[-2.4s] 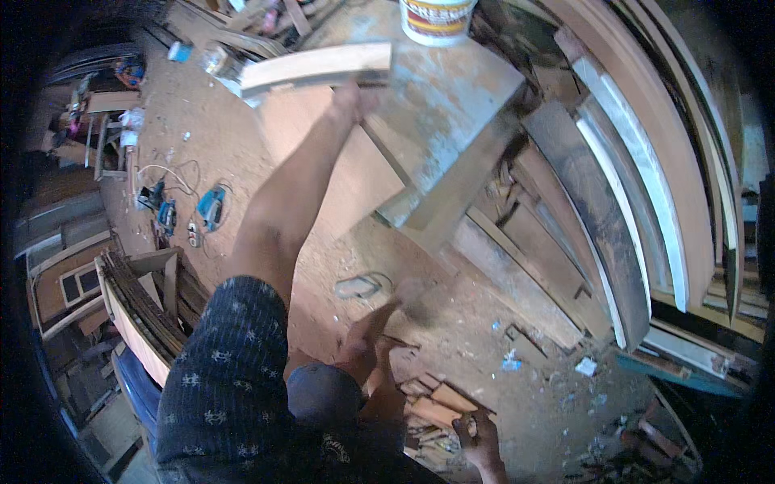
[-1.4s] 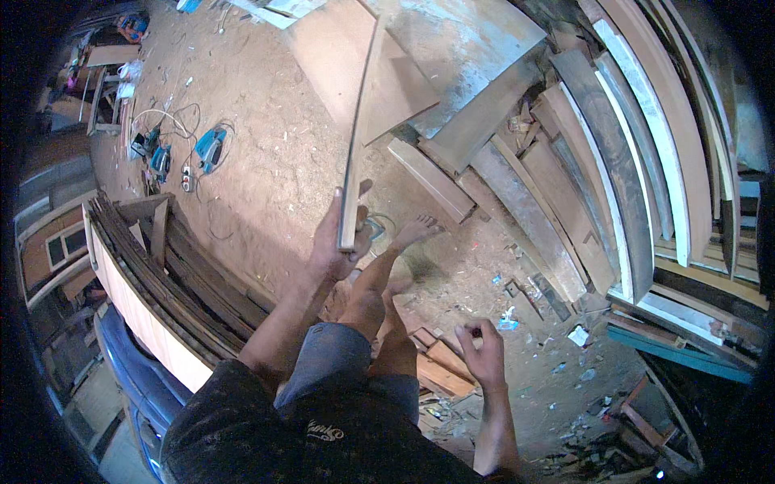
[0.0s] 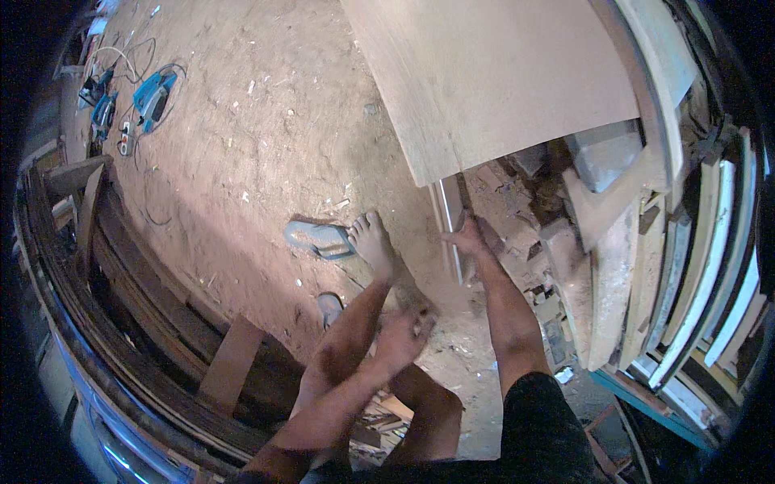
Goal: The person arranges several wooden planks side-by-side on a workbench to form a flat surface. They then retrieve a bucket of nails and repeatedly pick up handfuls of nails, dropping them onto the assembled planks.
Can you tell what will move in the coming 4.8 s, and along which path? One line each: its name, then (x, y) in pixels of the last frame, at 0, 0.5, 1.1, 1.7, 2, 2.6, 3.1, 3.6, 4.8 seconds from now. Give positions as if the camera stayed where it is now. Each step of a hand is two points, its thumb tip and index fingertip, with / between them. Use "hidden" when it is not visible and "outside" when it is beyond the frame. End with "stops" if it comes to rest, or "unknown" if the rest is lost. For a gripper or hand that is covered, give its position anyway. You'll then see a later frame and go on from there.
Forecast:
pale plank with teal edge: (441, 230) (383, 343) (173, 472) (134, 472) (125, 461) (195, 462) outside outside outside
pale wooden plank: (457, 227) (412, 397) hidden hidden hidden (124, 453) (171, 462) (162, 458) (163, 465)
left hand: (434, 317)/(424, 300) (339, 431)/(384, 417) unknown
right hand: (439, 231)/(461, 208) (433, 474)/(441, 408) unknown

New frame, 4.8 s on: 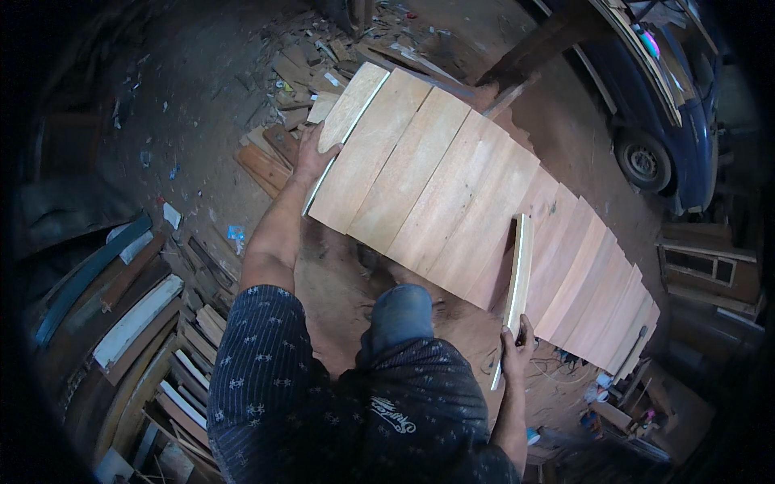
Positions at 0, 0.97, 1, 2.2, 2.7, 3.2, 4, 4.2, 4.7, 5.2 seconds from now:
pale wooden plank: (516, 296) (569, 347) (573, 352) (631, 370) (638, 343) stops
left hand: (340, 147)/(320, 122) (581, 340)/(575, 341) (585, 346)/(578, 346) (639, 336)/(634, 331) (589, 344)/(580, 340) (598, 380)/(593, 376) (578, 388)/(570, 384) (576, 388)/(569, 385) (573, 386)/(566, 384) (552, 401)/(545, 400)
right hand: (505, 330)/(523, 317) (540, 388)/(544, 381) (541, 393)/(544, 386) (622, 388)/(620, 387) (629, 360)/(630, 359) stops

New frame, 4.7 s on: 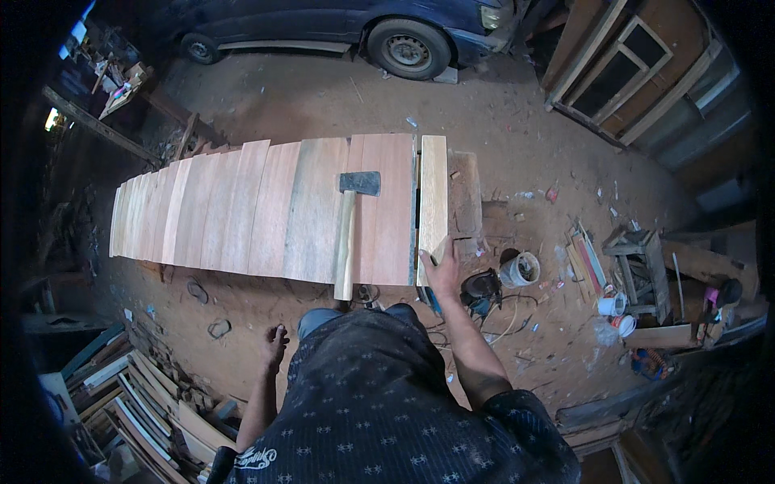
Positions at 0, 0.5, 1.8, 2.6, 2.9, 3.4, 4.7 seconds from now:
left hand: (281, 326)/(283, 328) (279, 358)/(281, 359) (174, 376)/(177, 376) (107, 339)/(109, 338) (83, 296)/(86, 296) (91, 283)/(93, 284) (92, 113)/(87, 107)
right hand: (422, 253)/(452, 237) (420, 255)/(442, 240) (146, 245)/(146, 233) (115, 267)/(119, 262) (125, 268)/(129, 268) (112, 247)/(116, 247) (109, 229)/(113, 235)

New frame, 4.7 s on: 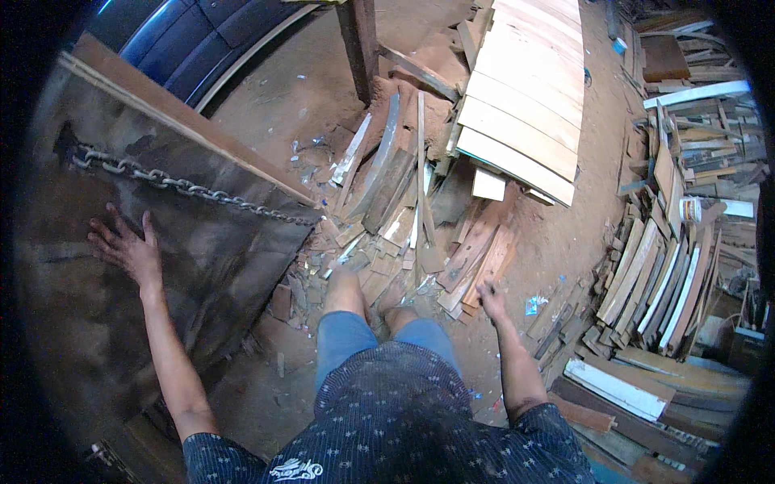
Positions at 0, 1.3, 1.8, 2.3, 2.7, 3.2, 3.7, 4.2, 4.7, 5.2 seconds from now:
short pale wood block: (488, 185) (488, 185) (489, 184) (493, 185) (491, 184) (466, 175) (471, 174) (470, 178) stops
left hand: (146, 211)/(111, 202) (464, 133)/(474, 147) (466, 144)/(474, 146) (485, 162)/(487, 153) (482, 160)/(486, 155) (465, 149)/(465, 149) (460, 140)/(461, 143) (460, 188)/(455, 145) stops
right hand: (479, 284)/(483, 282) (495, 177)/(494, 177) (505, 191)/(513, 191) (491, 197)/(518, 194) (490, 198)/(515, 192) (467, 181)/(488, 177) (454, 177)/(492, 183) (462, 183)/(488, 177) stops

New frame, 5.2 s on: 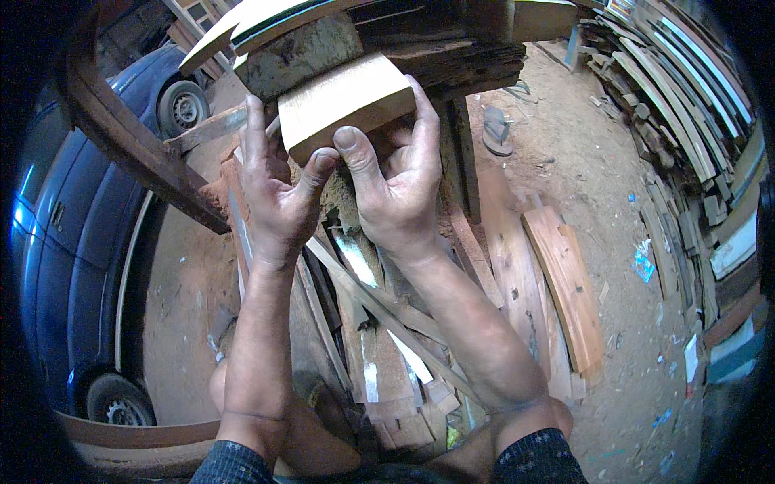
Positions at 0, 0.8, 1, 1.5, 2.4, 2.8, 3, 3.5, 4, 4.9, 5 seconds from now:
short pale wood block: (344, 104) (334, 109) (336, 109) (335, 109) (341, 112) (338, 106) (335, 107) (333, 109) (310, 108) (286, 129) (294, 118)
left hand: (341, 152)/(253, 92) (324, 142)/(251, 97) (320, 140)/(254, 92) (320, 144)/(257, 87) (296, 134)/(268, 96) (320, 139)/(259, 90) (321, 137)/(261, 88) (308, 127)/(257, 85) (275, 136)/(241, 95) (284, 131)/(252, 95) (298, 125)/(267, 87)
right hand: (341, 136)/(403, 79) (330, 136)/(384, 82) (330, 132)/(385, 78) (332, 131)/(385, 80) (333, 126)/(377, 79) (336, 125)/(376, 80) (339, 122)/(373, 77) (327, 114)/(363, 76) (508, 249)/(519, 222) (516, 362)/(524, 346) (488, 380)/(491, 363)

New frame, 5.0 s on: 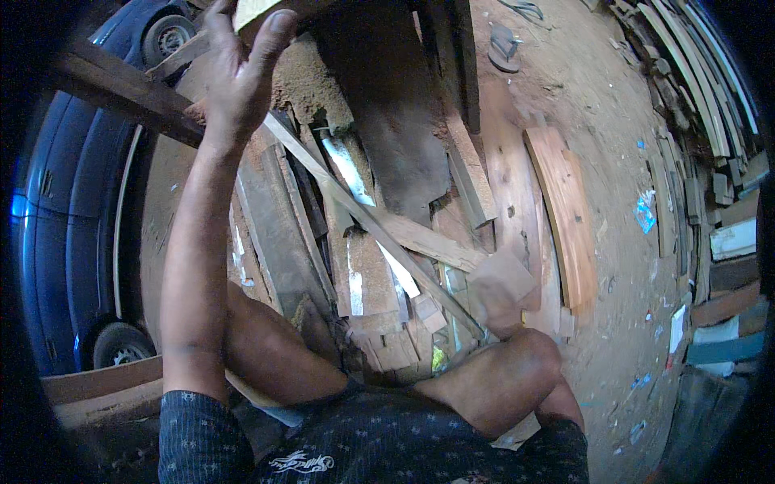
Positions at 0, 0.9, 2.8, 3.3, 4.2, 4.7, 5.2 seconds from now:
short pale wood block: (260, 10) outside stops
thin grey-brown board: hidden hidden (611, 183) (703, 197) (604, 61) (596, 40) (572, 4)
long thin wooden stick: (369, 226) (368, 195) (444, 231) hidden hidden hidden hidden
flat wooden scrap strip: (426, 242) (427, 245) (449, 251) hidden hidden hidden hidden
left hand: (265, 17)/outside (335, 216)/(345, 209) unknown
right hand: (475, 300)/(479, 282) (535, 282)/(544, 266) (616, 271)/(617, 261) (724, 324)/(707, 320) (673, 122)/(662, 135) (676, 108)/(664, 125) outside/(567, 9)

